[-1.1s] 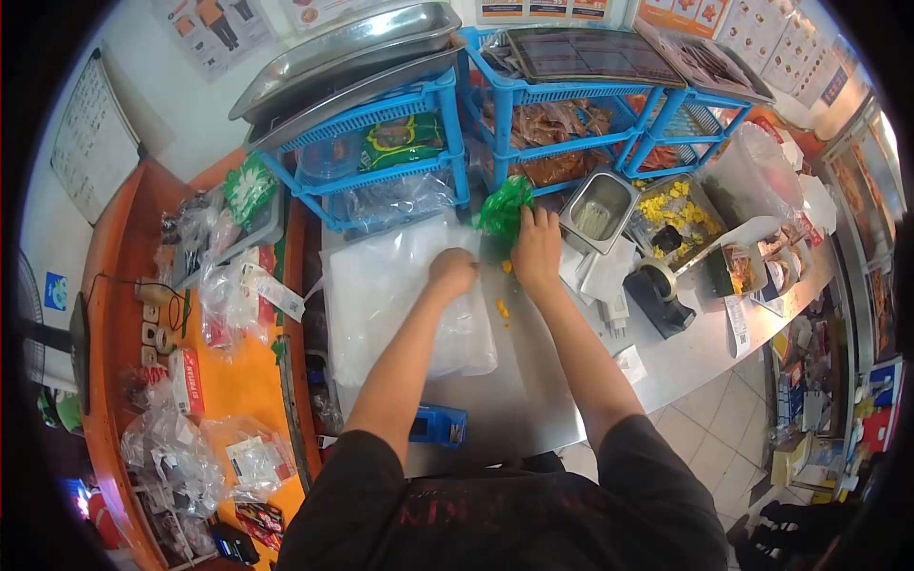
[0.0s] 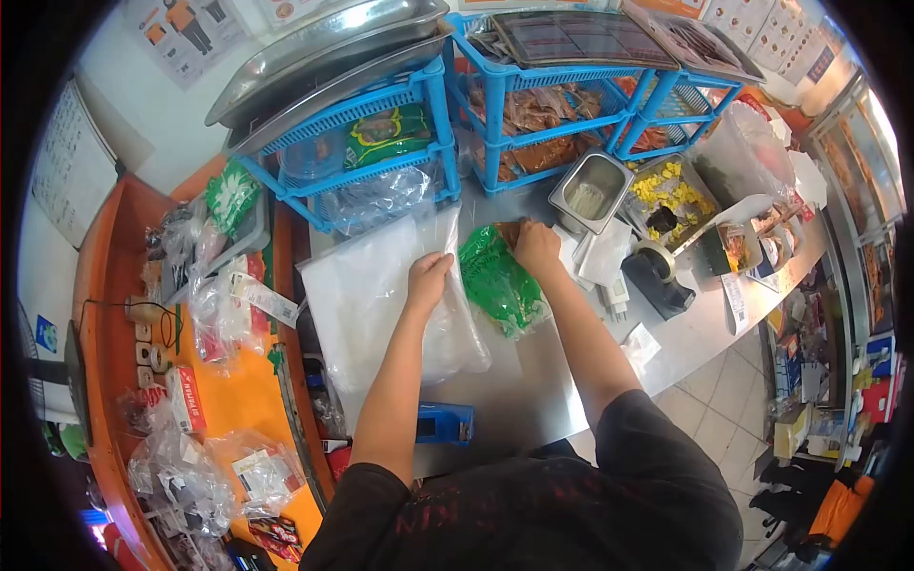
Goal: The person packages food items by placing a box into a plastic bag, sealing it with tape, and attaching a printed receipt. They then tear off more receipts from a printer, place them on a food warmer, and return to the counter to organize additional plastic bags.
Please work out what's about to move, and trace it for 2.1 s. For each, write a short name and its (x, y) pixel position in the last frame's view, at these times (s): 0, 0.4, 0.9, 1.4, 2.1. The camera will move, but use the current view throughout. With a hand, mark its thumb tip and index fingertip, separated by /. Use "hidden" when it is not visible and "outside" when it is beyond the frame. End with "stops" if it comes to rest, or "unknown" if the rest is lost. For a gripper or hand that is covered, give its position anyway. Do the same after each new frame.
green printed plastic bag: (498, 278) (499, 282) (486, 267) (508, 188) (461, 222)
small orange-brown packet: (510, 234) (534, 210) hidden hidden hidden
left hand: (451, 257)/(455, 268) (446, 257)/(450, 269) (420, 259)/(429, 261) stops
right hand: (516, 234)/(525, 228) (529, 207)/(538, 204) (490, 289)/(503, 257) (513, 207)/(533, 176) (474, 222)/(467, 209)

